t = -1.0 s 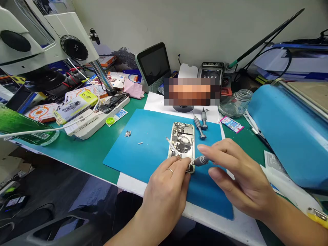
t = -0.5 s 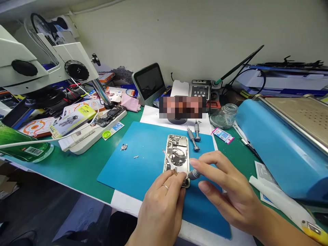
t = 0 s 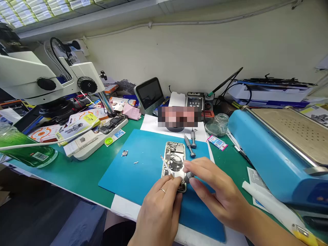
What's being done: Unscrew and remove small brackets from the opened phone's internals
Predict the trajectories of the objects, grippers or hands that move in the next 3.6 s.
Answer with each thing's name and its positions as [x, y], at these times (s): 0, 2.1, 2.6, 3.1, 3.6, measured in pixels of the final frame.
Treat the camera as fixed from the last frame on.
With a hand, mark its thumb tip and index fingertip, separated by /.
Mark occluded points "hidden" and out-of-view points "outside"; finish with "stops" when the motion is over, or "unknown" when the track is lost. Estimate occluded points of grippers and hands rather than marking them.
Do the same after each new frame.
white cigarette: [167, 166] [61, 237] [149, 170] stops
left hand: [175, 192]/[183, 178] outside/[105, 245] [169, 202]/[167, 170] stops
right hand: [195, 179]/[182, 166] [191, 178]/[181, 161] stops

